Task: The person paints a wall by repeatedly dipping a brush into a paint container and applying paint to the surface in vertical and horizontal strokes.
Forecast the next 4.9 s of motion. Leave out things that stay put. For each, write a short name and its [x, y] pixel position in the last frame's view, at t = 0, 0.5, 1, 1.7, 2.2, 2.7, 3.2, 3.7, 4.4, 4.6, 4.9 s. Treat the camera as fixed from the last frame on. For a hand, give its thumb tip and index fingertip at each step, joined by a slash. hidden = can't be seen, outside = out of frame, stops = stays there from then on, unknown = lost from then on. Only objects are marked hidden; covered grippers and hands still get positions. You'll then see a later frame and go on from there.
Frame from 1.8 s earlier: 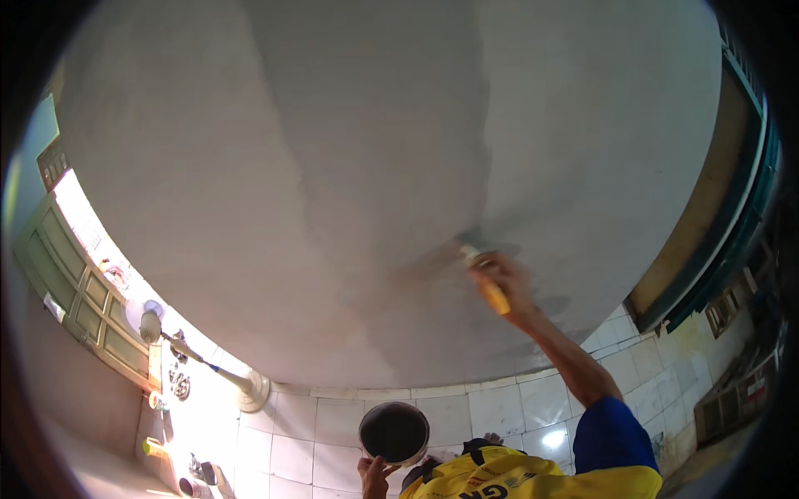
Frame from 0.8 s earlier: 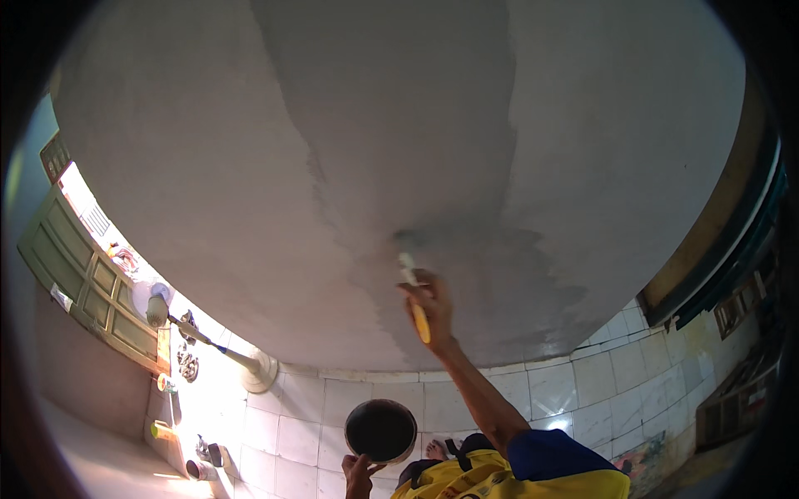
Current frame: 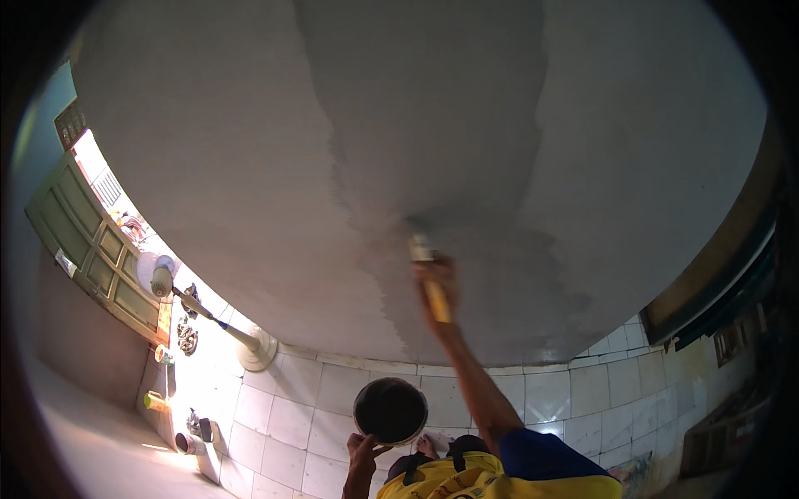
paintbrush with yellow handle: [427, 271] [394, 309] [431, 381] [492, 378] [552, 317] [648, 107] [624, 86] [546, 254] [550, 201] outside [561, 82]
round paint container: [391, 410] [392, 402] [438, 386] [466, 385] [453, 382] [448, 398] [445, 399] [437, 401] [443, 396] stops
left hand: [375, 435]/[367, 437] [377, 425]/[370, 428] [423, 414]/[412, 416] [453, 412]/[441, 412] [437, 411]/[426, 412] [436, 426]/[426, 428] [433, 423]/[422, 424] [424, 425]/[415, 427] [435, 421]/[431, 426] [447, 419]/[442, 423] [442, 418]/[438, 421]
right hand: [418, 276]/[419, 263] [394, 309]/[393, 300] [429, 386]/[428, 382] [488, 387]/[486, 380] [550, 316]/[542, 310] [633, 106]/[629, 90] [615, 83]/[606, 69] [552, 260]/[539, 255] [556, 198]/[552, 187] outside [561, 79]/[563, 71]

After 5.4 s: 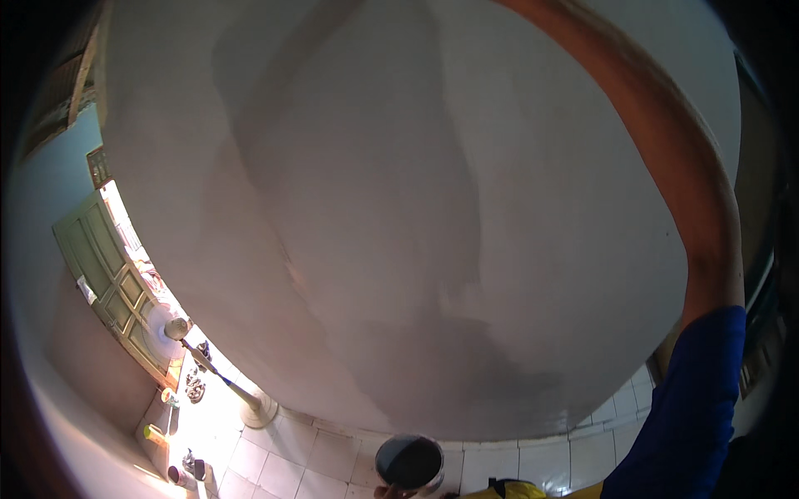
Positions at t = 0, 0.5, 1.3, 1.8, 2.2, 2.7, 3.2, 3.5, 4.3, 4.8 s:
paintbrush with yellow handle: [434, 242] [447, 286] [488, 245] [448, 371] [474, 307] [519, 156] [479, 329] [476, 303] [464, 215] [497, 353]
right hand: outside [449, 292]/[441, 281] [491, 247]/[474, 233] [451, 380]/[441, 369] [449, 8]/[442, 5] [507, 171]/[499, 155] [486, 325]/[464, 316] [412, 21]/[402, 8] [467, 207]/[443, 194] [479, 361]/[479, 350]

